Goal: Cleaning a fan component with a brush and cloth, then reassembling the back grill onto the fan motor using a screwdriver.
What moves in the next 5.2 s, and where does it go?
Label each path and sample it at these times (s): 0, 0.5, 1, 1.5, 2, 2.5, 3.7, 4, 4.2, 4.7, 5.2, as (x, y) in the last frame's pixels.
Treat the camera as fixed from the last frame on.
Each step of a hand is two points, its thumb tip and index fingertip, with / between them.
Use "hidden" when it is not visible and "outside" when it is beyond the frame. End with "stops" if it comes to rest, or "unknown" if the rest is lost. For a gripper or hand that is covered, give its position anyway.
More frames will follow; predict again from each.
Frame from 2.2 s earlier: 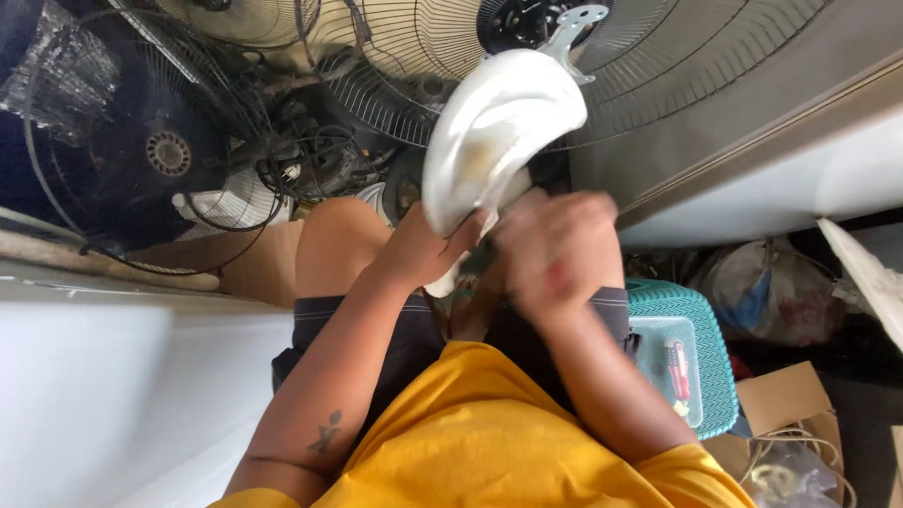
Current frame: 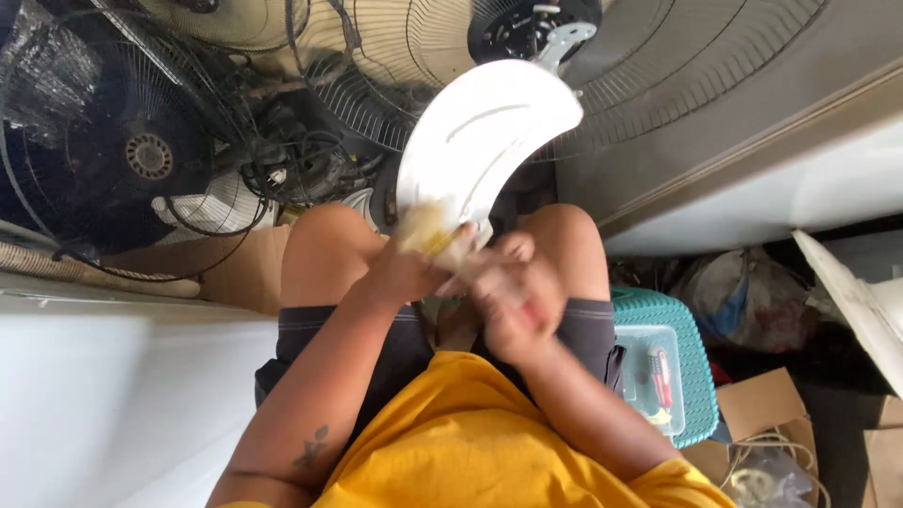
white crescent-shaped fan blade: (477, 138) (487, 152) (473, 153) (484, 153) (482, 161) (496, 185) (484, 159) (485, 173) (480, 154) (489, 181) (482, 157)
wooden paintbrush with red tip: (459, 254) (501, 229) (554, 188) (552, 194) (558, 197) (562, 203) (501, 223) (572, 182) (485, 238) (560, 189) (521, 206)
left hand: (473, 235)/(475, 215) (478, 246)/(489, 215) (468, 235)/(460, 177) (480, 235)/(471, 205) (472, 236)/(459, 188) (473, 239)/(461, 225) (465, 230)/(457, 196) (471, 233)/(452, 196) (469, 229)/(443, 196) (475, 242)/(459, 214) (464, 239)/(442, 189)
right hand: (497, 262)/(508, 258) (571, 249)/(581, 223) (590, 211)/(574, 216) (577, 223)/(576, 215) (590, 216)/(579, 209) (559, 228)/(569, 221) (509, 255)/(524, 244) (573, 229)/(577, 217) (526, 258)/(533, 244) (575, 212)/(581, 224) (551, 248)/(535, 216)

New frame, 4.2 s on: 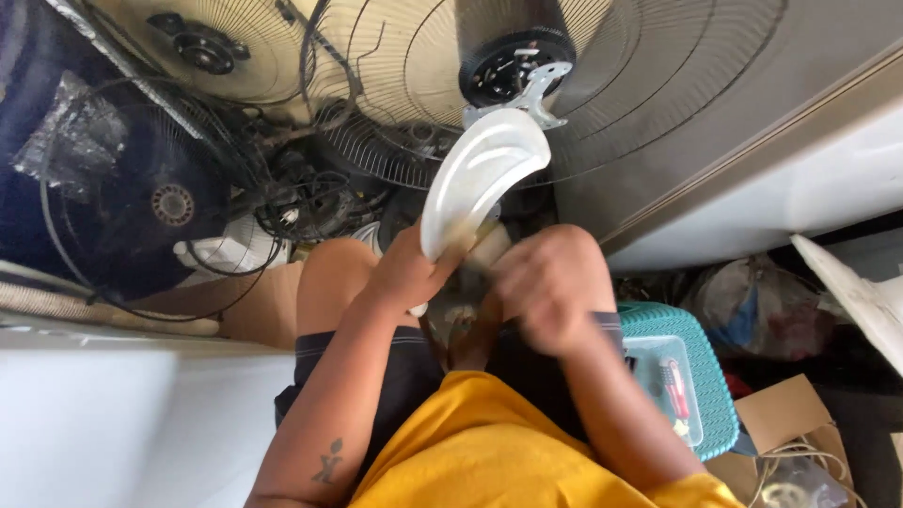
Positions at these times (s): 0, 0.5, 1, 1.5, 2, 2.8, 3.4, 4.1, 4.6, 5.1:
white crescent-shaped fan blade: (477, 172) (487, 196) (479, 175) (460, 178) (487, 185) (492, 214) (484, 201) (482, 204) (490, 201) (478, 206)
wooden paintbrush with red tip: (487, 250) (554, 199) (519, 219) (464, 262) (544, 202) (541, 222) (534, 219) (528, 211) (483, 271) (531, 198)
left hand: (471, 242)/(445, 214) (477, 253)/(461, 229) (467, 251)/(444, 207) (458, 258)/(458, 242) (475, 250)/(465, 217) (479, 267)/(474, 251) (476, 265)/(471, 248) (468, 267)/(471, 243) (482, 267)/(472, 246) (477, 263)/(467, 258)
right hand: (527, 266)/(533, 253) (570, 220)/(576, 231) (549, 255)/(533, 227) (463, 302)/(466, 292) (522, 237)/(540, 232) (524, 257)/(547, 255) (511, 252)/(521, 250) (526, 259)/(531, 258) (482, 317)/(501, 325) (518, 244)/(527, 240)

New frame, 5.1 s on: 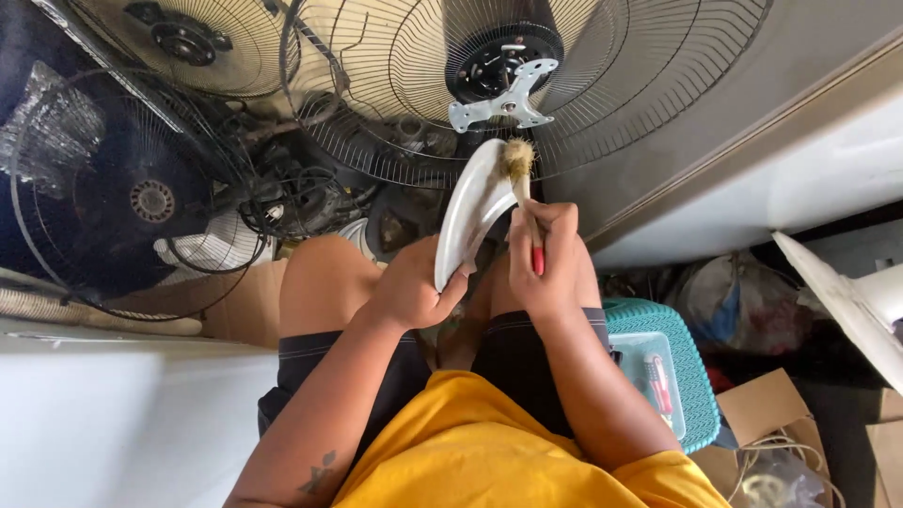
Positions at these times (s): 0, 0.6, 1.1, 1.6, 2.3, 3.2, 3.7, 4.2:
white crescent-shaped fan blade: (473, 207) (478, 215) (479, 203) (487, 217) (458, 197) (443, 193) stops
wooden paintbrush with red tip: (525, 199) (523, 199) (481, 246) (525, 210) (457, 279) (467, 263) (504, 223) (462, 283)
left hand: (471, 264)/(461, 259) (475, 269)/(462, 270) (475, 268)/(462, 261) (480, 275)/(471, 260) (454, 263)/(447, 256) (438, 254)/(434, 266) (439, 254)/(438, 254) (438, 258)/(429, 270)
right hand: (512, 245)/(521, 241) (500, 259)/(512, 245) (478, 265)/(503, 254) (486, 285)/(492, 290) (481, 281)/(486, 286) (480, 293)/(486, 298) (503, 276)/(498, 277) (467, 294)/(490, 296)

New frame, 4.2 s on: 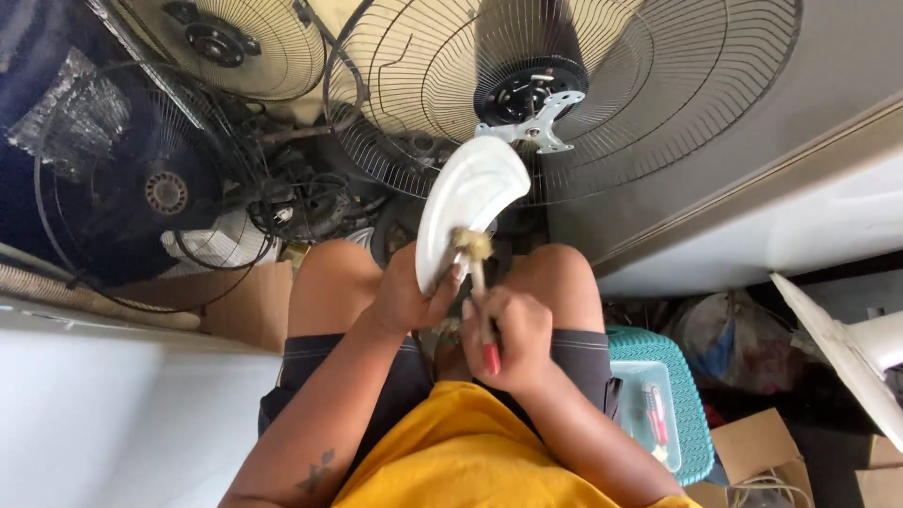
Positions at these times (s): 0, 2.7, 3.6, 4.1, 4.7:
white crescent-shaped fan blade: (467, 202) (493, 232) (280, 248) (405, 251) (437, 276)
wooden paintbrush with red tip: (480, 289) (537, 309) (486, 379) (505, 296) (450, 344)
off-white cloth rag: hidden hidden (379, 365) (409, 335) (388, 361)
left hand: (458, 263)/(447, 274) (506, 320)/(488, 291) (316, 363)/(320, 320) (389, 333)/(394, 296) (390, 320)/(403, 315)
right hand: (484, 300)/(505, 304) (567, 311)/(569, 331) (477, 359)/(454, 341) (504, 315)/(506, 300) (467, 332)/(470, 360)

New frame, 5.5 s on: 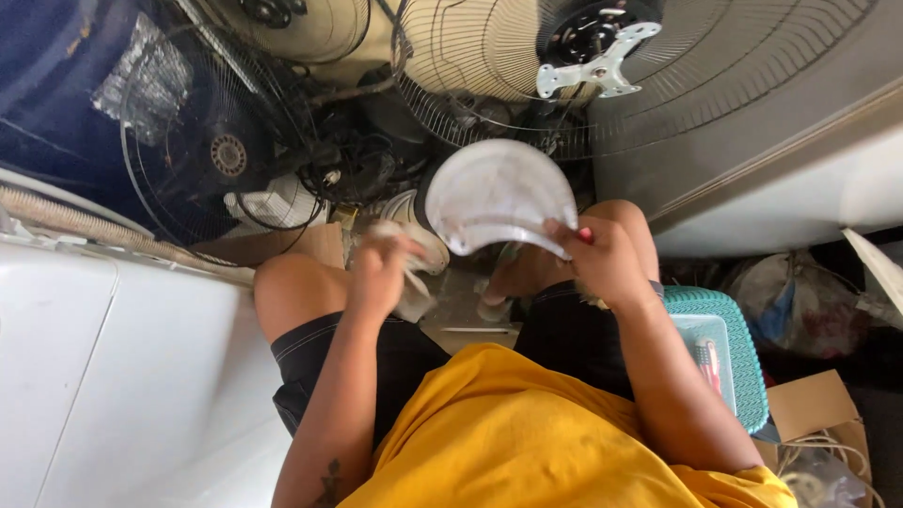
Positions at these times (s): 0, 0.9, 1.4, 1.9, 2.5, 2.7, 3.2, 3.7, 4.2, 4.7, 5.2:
white crescent-shaped fan blade: (499, 195) (433, 262) (411, 247) (422, 259) stops
wooden paintbrush with red tip: (587, 246) hidden hidden hidden (570, 267) (701, 273) (764, 369) (755, 379) (757, 388) (759, 398) (759, 398)
off-white cloth rag: (409, 271) (300, 135) (315, 140) (321, 151) (346, 180) (376, 183) (386, 210) (459, 227) (678, 274) (812, 340) (818, 349)
left hand: (397, 236)/(429, 254) (290, 116)/(293, 112) (308, 128)/(309, 120) (307, 128)/(307, 121) (330, 134)/(328, 132) (363, 137)/(361, 134) (381, 177)/(389, 171) (447, 204)/(456, 192) (650, 291)/(654, 232) (595, 285)/(605, 236) (533, 217)/(541, 189)
right hand: (544, 230)/(573, 254) (454, 274)/(461, 272) (440, 253)/(439, 263) (441, 224)/(454, 249) (586, 283)/(562, 292) (707, 308)/(715, 263) (775, 377)/(769, 372) (763, 384)/(766, 375) (701, 362)/(743, 288) (817, 367)/(822, 339) (830, 372)/(859, 363)

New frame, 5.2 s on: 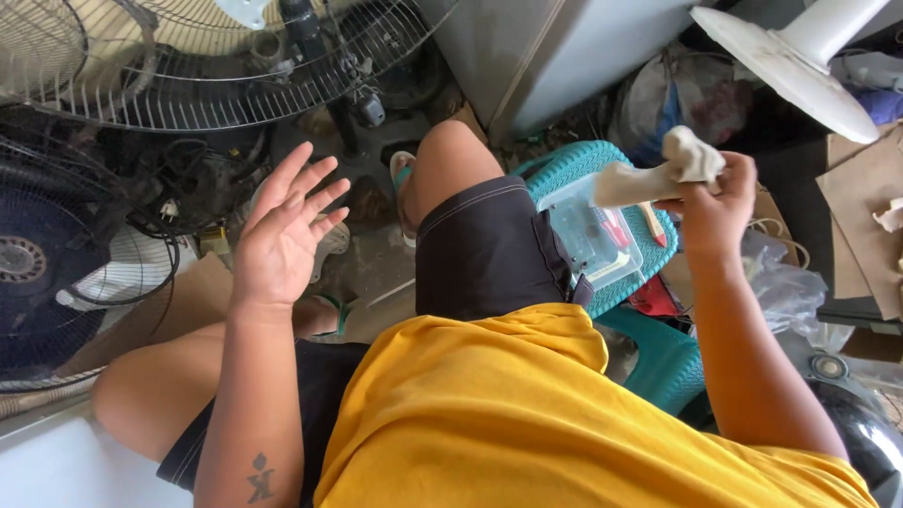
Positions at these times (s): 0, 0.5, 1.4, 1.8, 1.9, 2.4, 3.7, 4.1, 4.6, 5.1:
off-white cloth rag: (660, 172) (631, 193) (632, 209) stops
red-handled screwdriver: (612, 227) (612, 227) (612, 227) (612, 227) (613, 241) (636, 300) (617, 318) (544, 317) (467, 159) outside
left hand: (295, 197)/(309, 148) (293, 198)/(300, 151) (304, 197)/(306, 160) (306, 196)/(308, 161) (309, 196)/(310, 162) (316, 196)/(316, 164) (306, 198)/(307, 167) (272, 186)/(283, 166) (236, 111)/(211, 66) (242, 50)/(216, 2)
right hand: (686, 183)/(707, 161) (632, 213)/(639, 190) (634, 276)/(647, 263) (631, 285)/(639, 286) (631, 293)/(641, 291) (648, 326)/(651, 327) (676, 242)/(658, 245) (540, 342)/(530, 281) (462, 182)/(458, 165) (369, 4)/outside

